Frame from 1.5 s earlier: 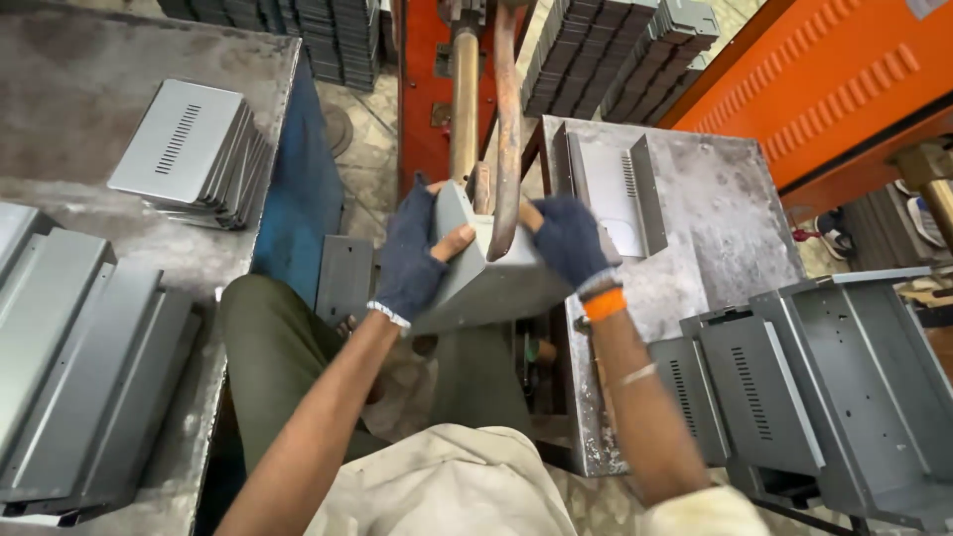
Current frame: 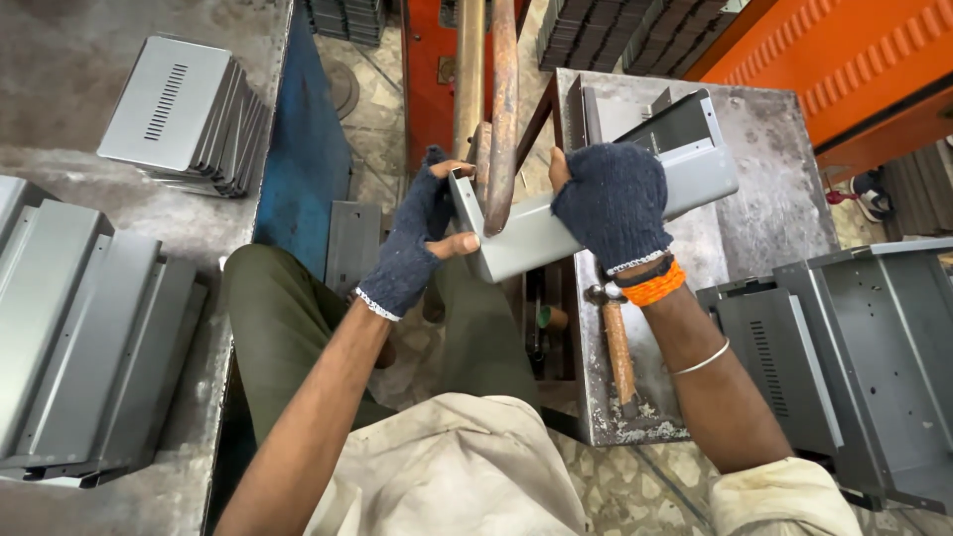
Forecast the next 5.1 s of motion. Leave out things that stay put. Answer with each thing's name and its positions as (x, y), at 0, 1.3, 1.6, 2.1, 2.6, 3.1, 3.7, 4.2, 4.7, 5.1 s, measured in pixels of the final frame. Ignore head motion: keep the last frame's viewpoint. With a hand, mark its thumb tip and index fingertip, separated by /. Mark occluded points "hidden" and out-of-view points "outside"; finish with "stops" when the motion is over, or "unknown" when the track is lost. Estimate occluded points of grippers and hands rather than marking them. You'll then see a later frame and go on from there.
gray vented metal housing: (581, 213) (574, 181) (568, 188) (582, 230) (567, 303) (567, 285) (569, 280) (499, 311) (382, 194) (362, 165)
wooden-handled hammer: (616, 339) (616, 339) (616, 339) (616, 339) (635, 362) (653, 384) (538, 453) (628, 342) (633, 335) (633, 335)
left hand: (486, 239)/(465, 164) (485, 211)/(458, 146) (393, 174)/(449, 158) (366, 184)/(444, 162) (449, 279)/(460, 284) (468, 268)/(472, 277) (494, 274)/(491, 304) (480, 267)/(467, 302) (459, 170)/(435, 187) (446, 145)/(424, 160)
right hand: (555, 164)/(569, 179) (544, 133)/(555, 134) (542, 152)/(553, 153) (545, 189)/(559, 202) (664, 318)/(663, 295) (675, 350)/(658, 363) (474, 477)/(542, 400) (612, 341)/(651, 322) (514, 273)/(541, 189) (484, 243)/(519, 170)

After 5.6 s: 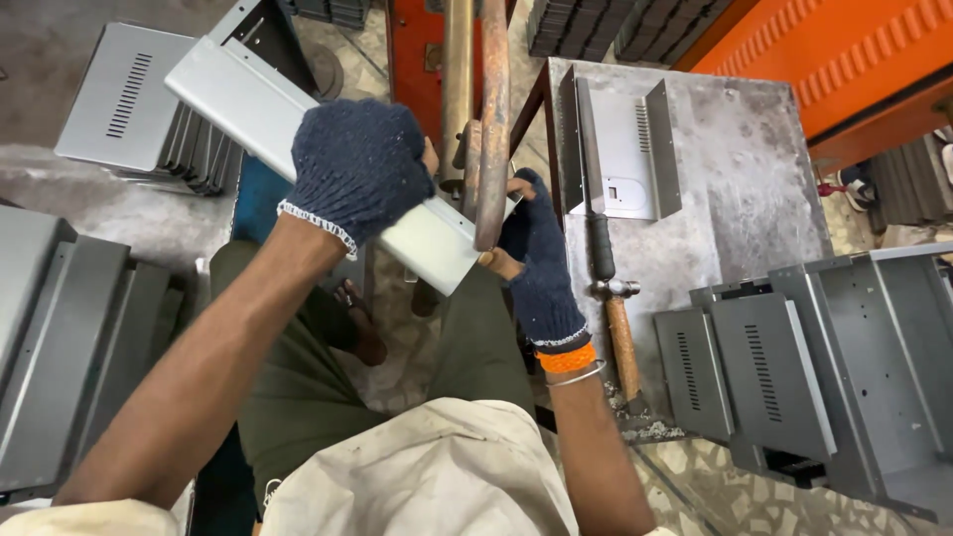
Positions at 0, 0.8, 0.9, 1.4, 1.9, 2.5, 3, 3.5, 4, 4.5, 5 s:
gray vented metal housing: (320, 161) (341, 158) (345, 169) (357, 160) (339, 197) (354, 320) (372, 314) (378, 316) (451, 367) (908, 390) outside
wooden-handled hammer: (619, 335) (619, 335) (619, 335) (619, 335) (619, 335) (601, 382) (582, 426) (603, 351) (640, 349) (667, 366) (667, 366)
left hand: (427, 160)/(405, 161) (432, 134)/(416, 142) (437, 142)/(415, 150) (440, 161)/(423, 154) (431, 182)/(408, 191) (417, 272)/(404, 300) (425, 264)/(410, 289) (435, 262)/(414, 289) (563, 350)/(511, 393) outside (688, 404)/(689, 380)
right hand: (466, 256)/(507, 182) (517, 218)/(516, 164) (552, 207)/(489, 165) (594, 209)/(499, 186) (553, 222)/(560, 187) (595, 363)/(606, 340) (563, 414)/(560, 427) (597, 375)/(606, 336) (651, 344)/(654, 321) outside (940, 381)/outside

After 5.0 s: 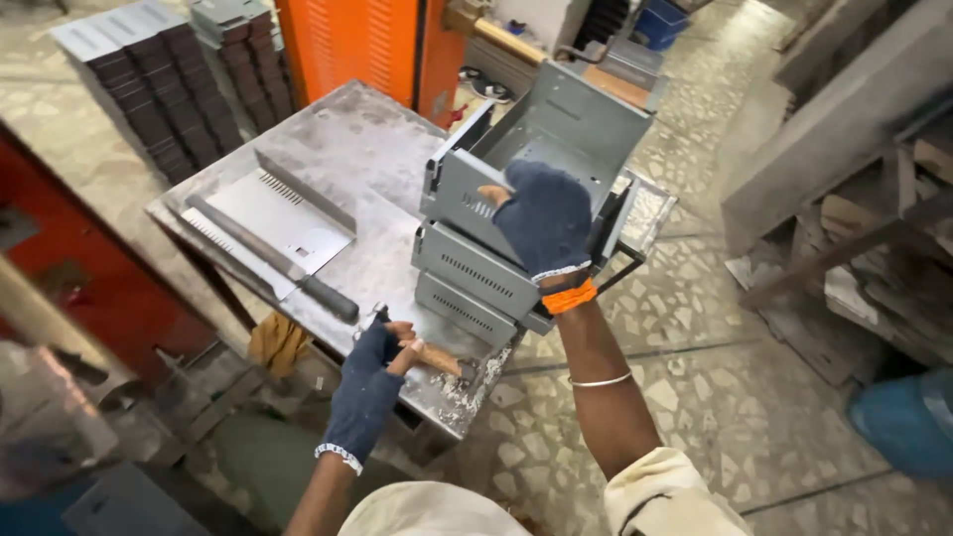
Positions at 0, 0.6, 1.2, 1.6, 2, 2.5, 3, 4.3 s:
gray vented metal housing: (536, 156) (522, 162) (509, 151) (474, 89) (460, 54) (222, 163) stops
stack of gray metal housings: (491, 275) (491, 275) (485, 244) (458, 193) (451, 160) (316, 205) stops
left hand: (414, 349)/(409, 330) (405, 306)/(409, 302) (433, 247)/(442, 273) (426, 233)/(423, 256) (422, 208)/(420, 225) (392, 275)/(379, 278) outside unknown
right hand: (487, 192)/(515, 192) (635, 261)/(624, 274) (493, 291)/(523, 267) (521, 230)/(509, 229) (461, 225)/(484, 207) (447, 263)/(451, 267) (116, 530)/outside outside

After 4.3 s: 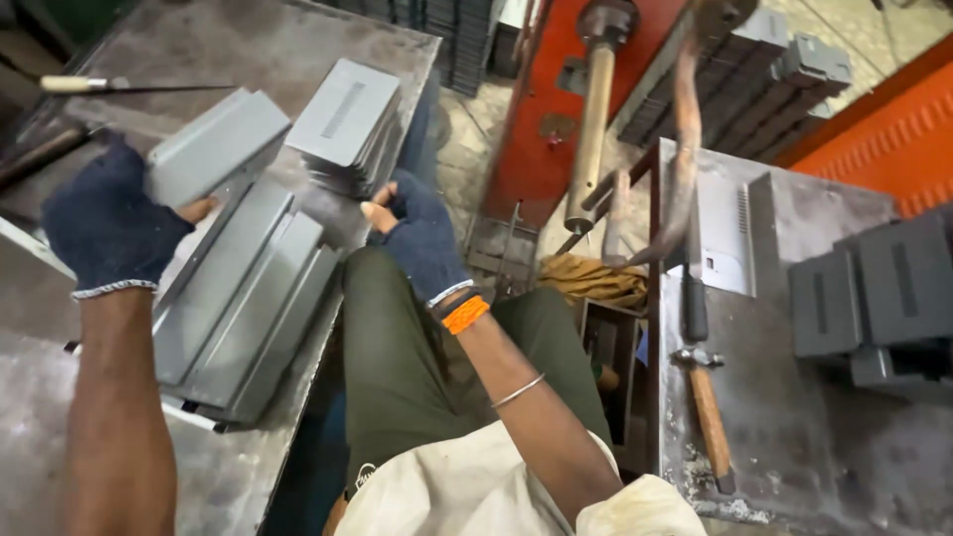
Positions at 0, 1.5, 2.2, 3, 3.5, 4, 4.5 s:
gray bent metal chassis with holes: (171, 179) (559, 163) (545, 157) (644, 161) (933, 282) (700, 277) (694, 297)
gray vented end panel: (343, 110) (392, 105) (370, 48) (337, 188) (471, 284) (472, 292) (473, 298)
left hand: (214, 208)/(137, 167) (452, 157)/(407, 91) (355, 72)/(355, 57) (242, 220)/(323, 175) (439, 266)/(516, 263) (466, 277)/(530, 296) (458, 299)/(530, 274)
right hand: (373, 212)/(377, 212) (526, 218)/(601, 205) (512, 209)/(587, 192) (574, 203)/(658, 177) outside/(902, 318) (682, 317)/(667, 325) (662, 337)/(668, 342)

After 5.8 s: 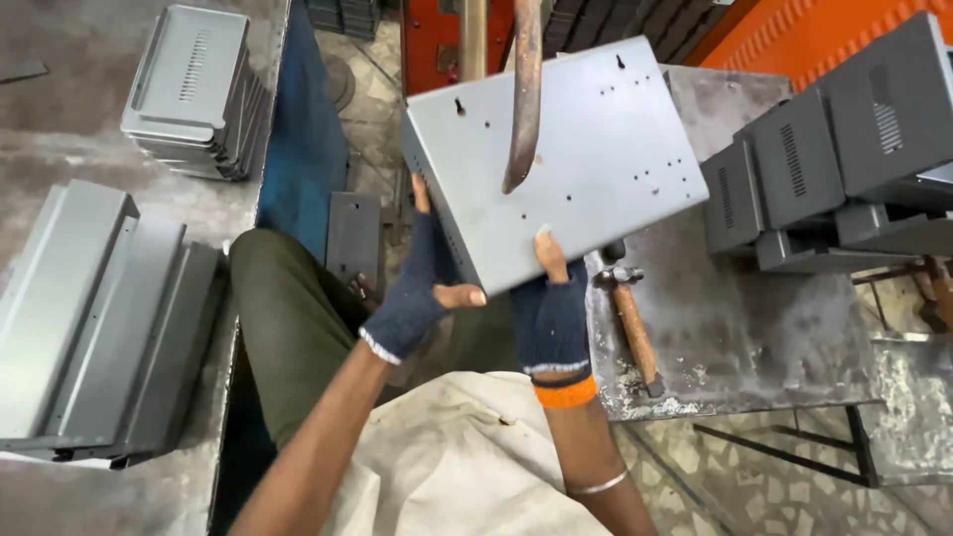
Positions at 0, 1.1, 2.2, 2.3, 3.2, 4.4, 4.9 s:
gray bent metal chassis with holes: (554, 164) (577, 97) (602, 129) (598, 147) (586, 132) (585, 110) (582, 105)
gray vented end panel: (435, 208) (461, 141) (473, 181) (486, 223) (549, 247) (571, 232) (567, 227)
left hand: (500, 299)/(417, 173) (512, 229)/(440, 108) (465, 215)/(428, 130) (454, 165)/(402, 98) (469, 175)/(490, 161) (522, 201)/(499, 139) (512, 209)/(461, 130)
right hand: (542, 249)/(535, 210) (569, 172)/(553, 161) (595, 199)/(595, 184) (605, 223)/(612, 206) (631, 188)/(618, 174) (655, 153)/(638, 148) (654, 156)/(635, 145)

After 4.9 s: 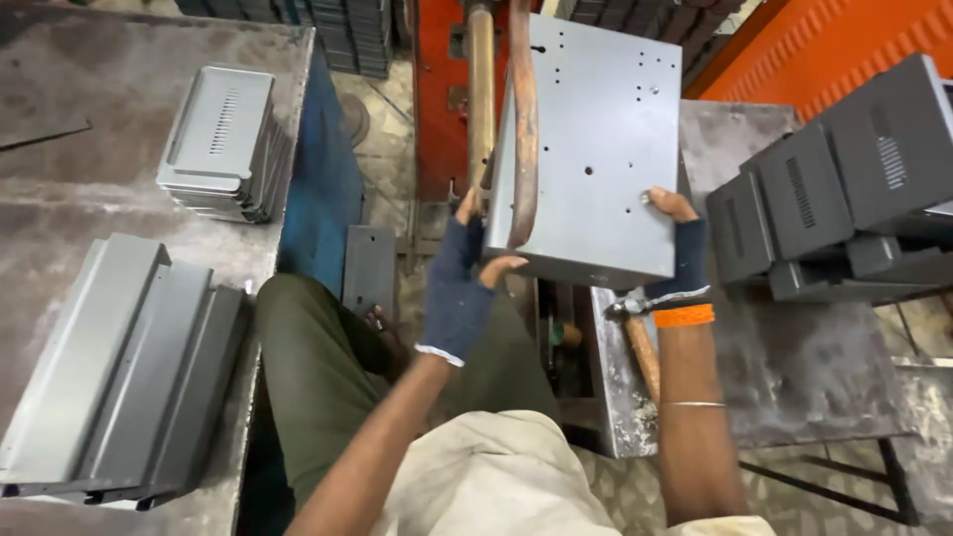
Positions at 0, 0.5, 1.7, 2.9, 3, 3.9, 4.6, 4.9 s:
wooden-handled hammer: (642, 350) hidden (627, 335) (653, 325) (690, 296) (634, 345) (656, 356) (656, 356)
gray bent metal chassis with holes: (588, 156) (544, 151) (470, 197) (467, 198) (465, 194) (466, 189) (499, 180) (563, 212)
gray vented end panel: (581, 272) (524, 274) (461, 300) (463, 302) (466, 298) (461, 293) (487, 289) (525, 305)
left hand: (526, 260)/(474, 189) (473, 260)/(444, 201) (361, 191)/(401, 196) (368, 181)/(399, 201) (363, 190)/(393, 210) (367, 192)/(394, 230) (414, 174)/(422, 204) (448, 233)/(426, 223)
right hand: (663, 199)/(642, 187) (605, 195)/(583, 192) (603, 287)/(649, 273) (629, 313)/(662, 273) (670, 300)/(684, 254) (628, 306)/(620, 299) (576, 190)/(566, 190) (591, 261)/(576, 250)

